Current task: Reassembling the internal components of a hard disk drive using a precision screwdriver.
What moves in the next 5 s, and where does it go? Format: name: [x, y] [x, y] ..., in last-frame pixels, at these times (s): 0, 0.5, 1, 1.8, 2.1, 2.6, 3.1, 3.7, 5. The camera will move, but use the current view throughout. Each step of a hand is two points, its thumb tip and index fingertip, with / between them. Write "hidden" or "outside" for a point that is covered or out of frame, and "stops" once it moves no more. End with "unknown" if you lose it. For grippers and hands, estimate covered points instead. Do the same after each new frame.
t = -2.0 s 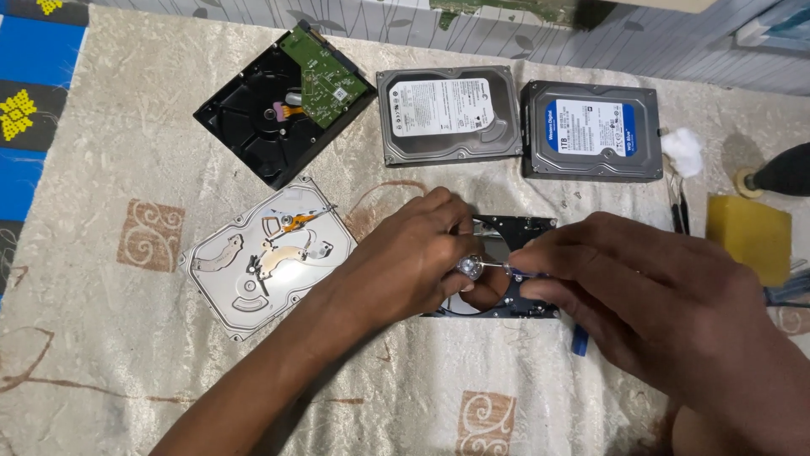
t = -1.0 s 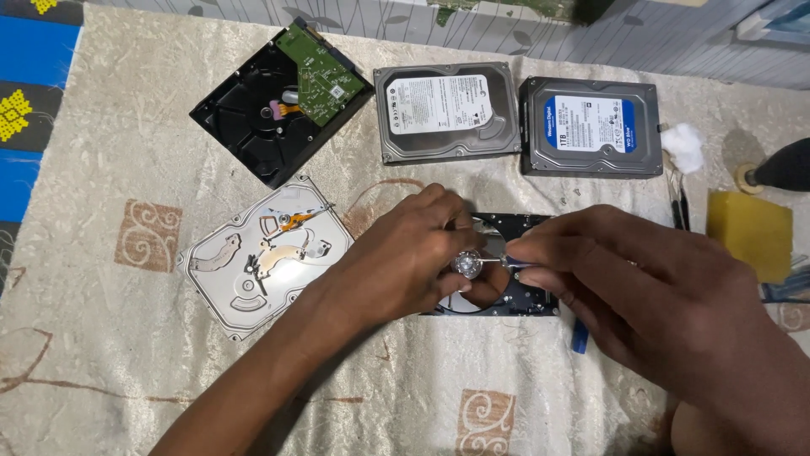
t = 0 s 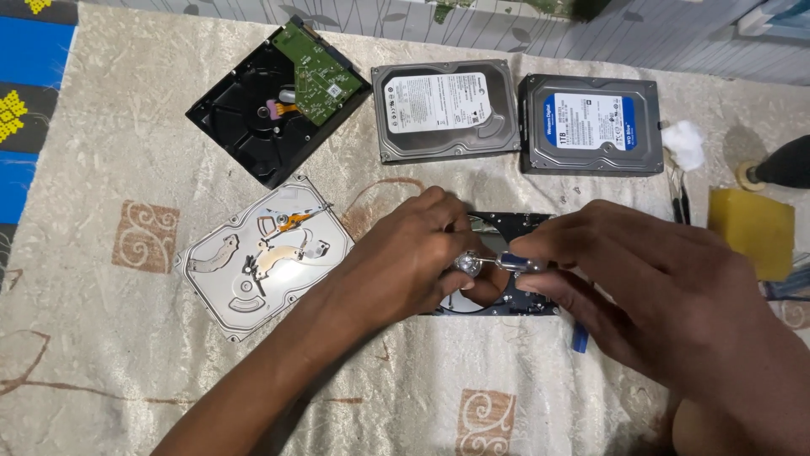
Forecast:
screwdriver with translucent dark blue handle: [511, 262] [520, 263] [510, 262] [511, 263] [517, 266] [518, 270] [551, 249] [516, 258] [490, 270]
left hand: [470, 287]/[483, 250] [493, 270]/[492, 257] [457, 280]/[480, 247] [465, 282]/[477, 251] [463, 282]/[470, 245] [464, 280]/[470, 248] [428, 263]/[470, 231] [461, 287]/[467, 248] [454, 279]/[474, 265]
right hand: [522, 283]/[530, 248] [483, 301]/[577, 286] [534, 270]/[509, 244] [507, 281]/[548, 248] [512, 275]/[557, 254] [518, 269]/[560, 274] [563, 271]/[605, 234] [530, 258]/[533, 240] [477, 281]/[494, 257]

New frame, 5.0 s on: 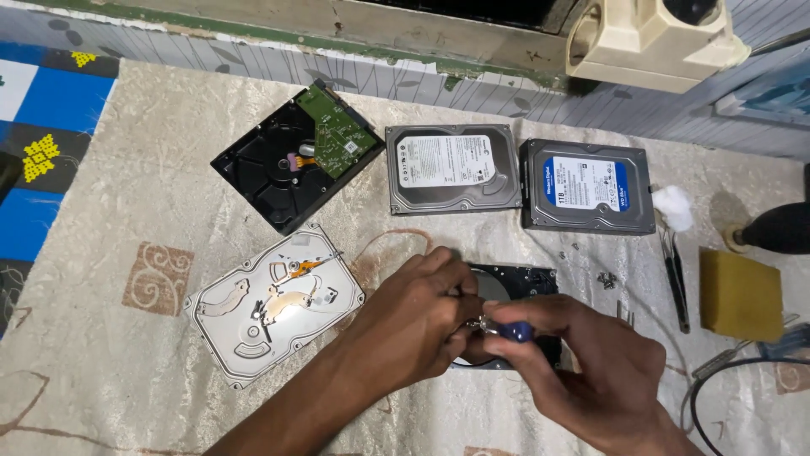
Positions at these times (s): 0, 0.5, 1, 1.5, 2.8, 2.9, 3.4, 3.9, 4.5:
screwdriver with translucent dark blue handle: [501, 329] [519, 332] [520, 332] [505, 351] [595, 338] [569, 335] [553, 338] [524, 335] [524, 342]
left hand: [462, 331]/[481, 318] [460, 333]/[490, 304] [463, 340]/[481, 303] [470, 329]/[485, 313] [429, 330]/[493, 296] [438, 323]/[482, 298] [460, 346]/[460, 288] [458, 327]/[465, 299] [462, 330]/[466, 295]
right hand: [489, 339]/[506, 317] [530, 347]/[527, 323] [526, 348]/[528, 322] [518, 369]/[496, 341] [591, 341]/[631, 314] [572, 334]/[590, 317] [554, 338]/[572, 321] [524, 340]/[537, 321] [528, 350]/[519, 335]

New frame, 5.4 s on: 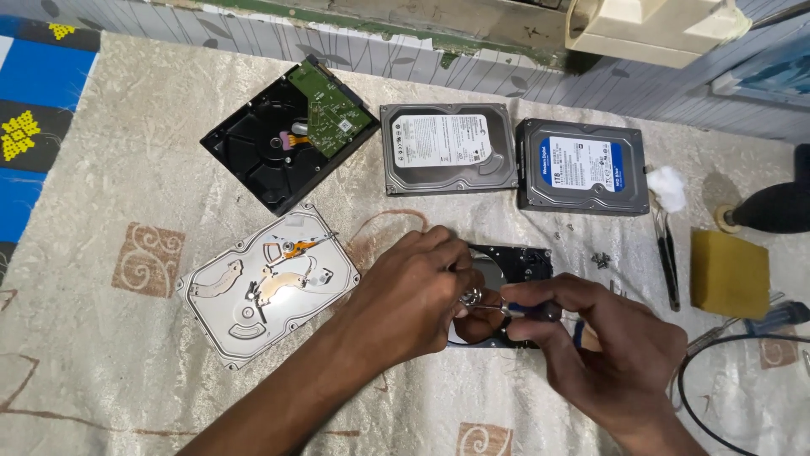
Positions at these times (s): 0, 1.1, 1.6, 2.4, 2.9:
screwdriver with translucent dark blue handle: [516, 310] [692, 294] [701, 240] [557, 416] [552, 414]
yellow sponge: [730, 274] [730, 274] [730, 274] [730, 274] [722, 259]
left hand: [453, 305]/[478, 283] [456, 288]/[480, 258] [468, 318]/[465, 278] [456, 325]/[469, 291] [476, 311]/[460, 290]
right hand: [518, 317]/[531, 292] [697, 292]/[681, 263] [699, 256]/[710, 235] [547, 428]/[554, 388] [703, 269]/[744, 247]

